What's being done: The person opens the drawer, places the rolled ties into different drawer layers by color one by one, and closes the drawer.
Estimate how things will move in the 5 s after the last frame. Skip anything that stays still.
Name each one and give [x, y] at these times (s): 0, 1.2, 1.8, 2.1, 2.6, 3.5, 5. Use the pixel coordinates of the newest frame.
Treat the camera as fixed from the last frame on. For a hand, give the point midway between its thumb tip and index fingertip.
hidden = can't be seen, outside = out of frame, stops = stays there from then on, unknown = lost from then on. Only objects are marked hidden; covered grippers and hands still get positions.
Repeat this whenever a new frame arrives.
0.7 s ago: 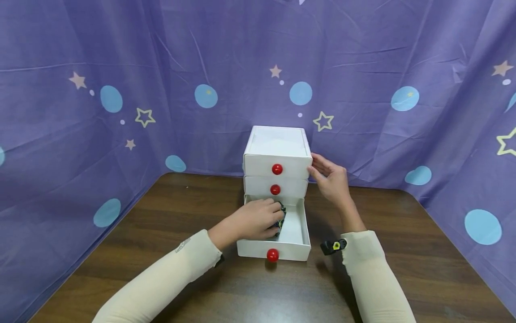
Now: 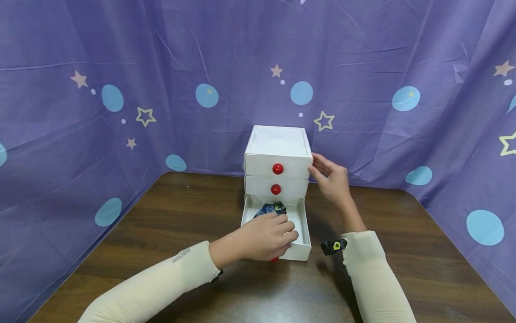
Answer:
left hand: [285, 241] [279, 266] [272, 263] [273, 260] [272, 260] [271, 252] [270, 247]

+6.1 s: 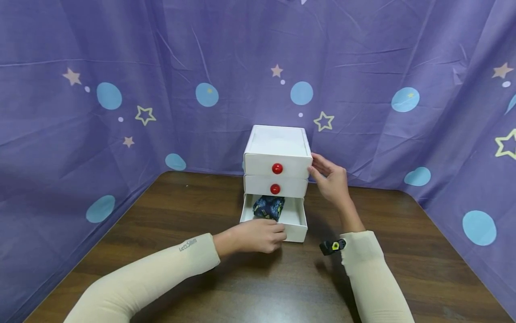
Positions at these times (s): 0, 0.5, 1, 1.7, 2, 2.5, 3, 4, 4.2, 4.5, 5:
white drawer with red knob: [274, 224] [274, 222] [274, 222] [275, 222] [274, 221] [274, 220] [274, 218] [274, 214] stops
left hand: [270, 241] [270, 237] [270, 236] [270, 236] [269, 235] [268, 232] [270, 229] [269, 223] stops

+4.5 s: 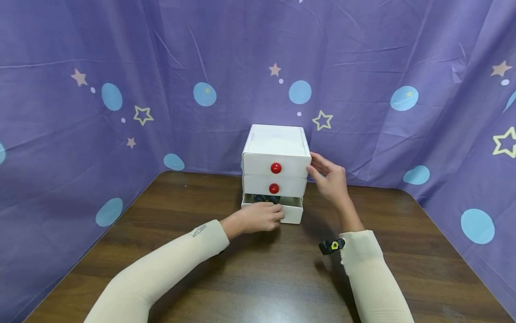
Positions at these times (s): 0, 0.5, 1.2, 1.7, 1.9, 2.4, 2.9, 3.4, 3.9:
left hand: [268, 221] [268, 219] [270, 216] [270, 214] stops

